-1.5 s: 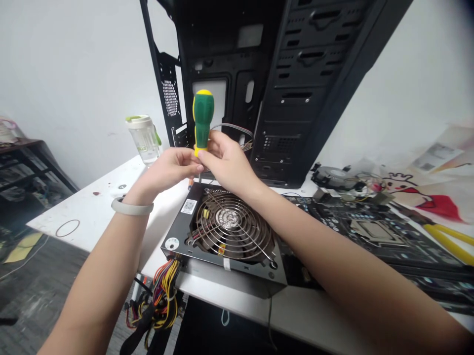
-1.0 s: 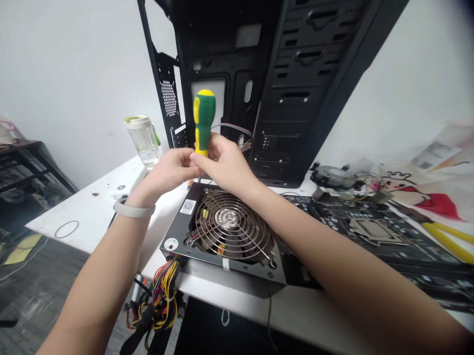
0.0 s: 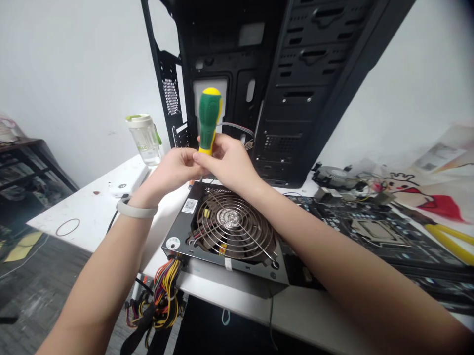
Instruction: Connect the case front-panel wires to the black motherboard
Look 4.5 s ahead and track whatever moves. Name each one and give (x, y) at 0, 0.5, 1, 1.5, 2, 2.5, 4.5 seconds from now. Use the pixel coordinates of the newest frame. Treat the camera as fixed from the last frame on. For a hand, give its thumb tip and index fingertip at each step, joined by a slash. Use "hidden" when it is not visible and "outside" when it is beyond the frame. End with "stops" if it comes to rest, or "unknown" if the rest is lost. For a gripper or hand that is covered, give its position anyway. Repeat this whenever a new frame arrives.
left hand: (208, 172)/(200, 174) (211, 172)/(202, 172) (207, 169)/(199, 174) (210, 169)/(208, 167) (210, 172)/(207, 173) (210, 174)/(207, 173) (206, 169)/(201, 174)
right hand: (193, 156)/(197, 149) (193, 155)/(198, 147) (198, 151)/(194, 142) (197, 156)/(198, 141) (196, 154)/(194, 139) (200, 152)/(195, 129) (198, 150)/(193, 130)

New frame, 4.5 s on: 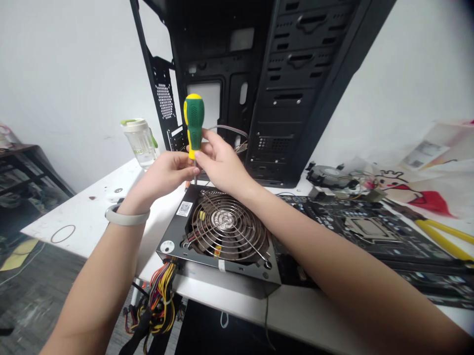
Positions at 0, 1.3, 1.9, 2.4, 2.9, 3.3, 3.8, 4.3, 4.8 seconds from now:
right hand: (192, 154)/(186, 134) (193, 158)/(189, 138) (191, 156)/(189, 142) (190, 157)/(187, 146) (192, 156)/(189, 142) (187, 162)/(195, 147) (189, 160)/(193, 150) (191, 157)/(188, 143) (185, 161)/(196, 152)

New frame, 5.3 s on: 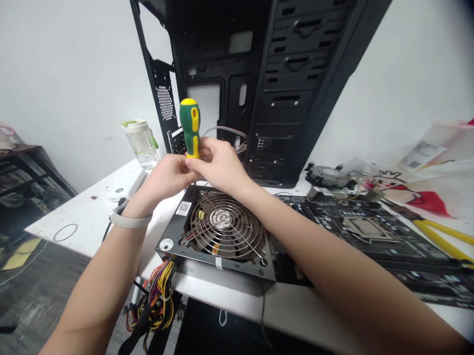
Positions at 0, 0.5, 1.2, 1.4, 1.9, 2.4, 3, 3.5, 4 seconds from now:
green and yellow screwdriver: (192, 144) (194, 144) (194, 142) (192, 142) (194, 141) (176, 131) (165, 180) (165, 186) (159, 199)
left hand: (204, 175)/(194, 180) (202, 177)/(192, 182) (202, 175)/(192, 180) (201, 176)/(196, 179) (201, 177)/(194, 181) (195, 183)/(181, 194) (161, 229)/(167, 237) (169, 237)/(170, 238) (167, 234)/(170, 240)
right hand: (186, 162)/(185, 153) (183, 165)/(194, 156) (186, 156)/(186, 152) (183, 159)/(186, 155) (186, 161)/(187, 154) (156, 152)/(166, 154) (133, 208)/(137, 185) (140, 216)/(133, 196) (131, 231)/(123, 205)

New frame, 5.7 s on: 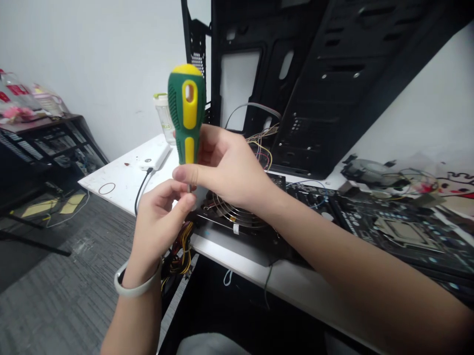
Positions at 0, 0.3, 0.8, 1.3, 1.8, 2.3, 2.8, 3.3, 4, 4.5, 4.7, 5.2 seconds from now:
green and yellow screwdriver: (188, 148) (179, 147) (177, 147) (174, 146) (179, 146) (182, 145) (184, 144) (189, 143) (171, 146) (192, 143) (181, 141) (193, 143)
left hand: (197, 192)/(192, 197) (191, 192)/(194, 194) (192, 192)/(198, 186) (192, 189)/(196, 188) (197, 188)/(200, 186) (198, 191)/(197, 192) (200, 193)/(197, 191) (199, 191)/(196, 188) (195, 193)/(195, 183) (202, 189)/(198, 187) (192, 190)/(196, 183) (195, 190)/(202, 188)
right hand: (157, 173)/(174, 150) (152, 161)/(162, 148) (162, 167)/(160, 149) (164, 162)/(158, 142) (163, 165)/(161, 146) (164, 170)/(161, 138) (164, 170)/(160, 148) (165, 174)/(163, 147) (160, 172)/(160, 156) (165, 170)/(171, 159) (168, 168)/(165, 132) (160, 177)/(171, 150)

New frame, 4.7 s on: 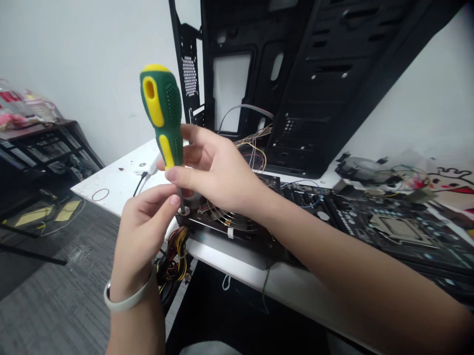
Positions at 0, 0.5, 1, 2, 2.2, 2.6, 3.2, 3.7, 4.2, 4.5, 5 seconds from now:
green and yellow screwdriver: (170, 146) (183, 147) (160, 148) (173, 146) (177, 145) (172, 146) (168, 147) (181, 147) (170, 151) (160, 151) (176, 150)
left hand: (183, 195)/(188, 188) (187, 195)/(194, 193) (184, 197)/(190, 194) (188, 197)/(186, 193) (191, 196)/(185, 189) (186, 195)/(188, 198) (184, 195)/(191, 197) (185, 195)/(193, 203) (190, 196)/(184, 199) (180, 196)/(189, 194) (182, 192)/(193, 205)
right hand: (156, 175)/(154, 137) (148, 184)/(161, 155) (152, 179)/(147, 158) (154, 176)/(163, 165) (150, 176)/(162, 168) (163, 187)/(158, 138) (159, 185)/(148, 144) (169, 179)/(147, 152) (156, 187)/(156, 168) (160, 190)/(151, 161) (170, 183)/(154, 153)

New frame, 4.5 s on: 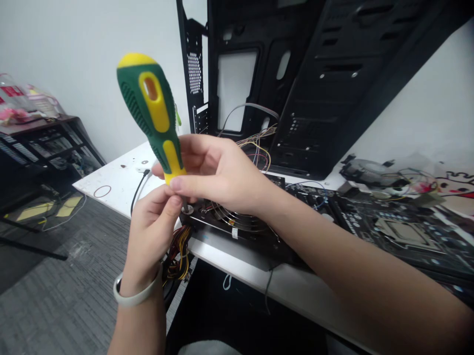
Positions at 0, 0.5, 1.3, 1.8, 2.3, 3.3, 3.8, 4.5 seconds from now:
green and yellow screwdriver: (167, 148) (183, 147) (179, 148) (179, 146) (181, 146) (176, 149) (176, 150) (181, 154)
left hand: (185, 194)/(193, 193) (187, 190)/(197, 203) (193, 194)/(197, 192) (196, 196)/(193, 193) (190, 191)/(198, 202) (191, 194)/(190, 196) (186, 191)/(194, 204) (188, 191)/(195, 201)
right hand: (166, 187)/(158, 158) (177, 180)/(160, 149) (159, 187)/(170, 163) (159, 184)/(164, 168) (152, 178)/(162, 161) (158, 191)/(171, 167) (162, 184)/(168, 160) (179, 176)/(166, 155)

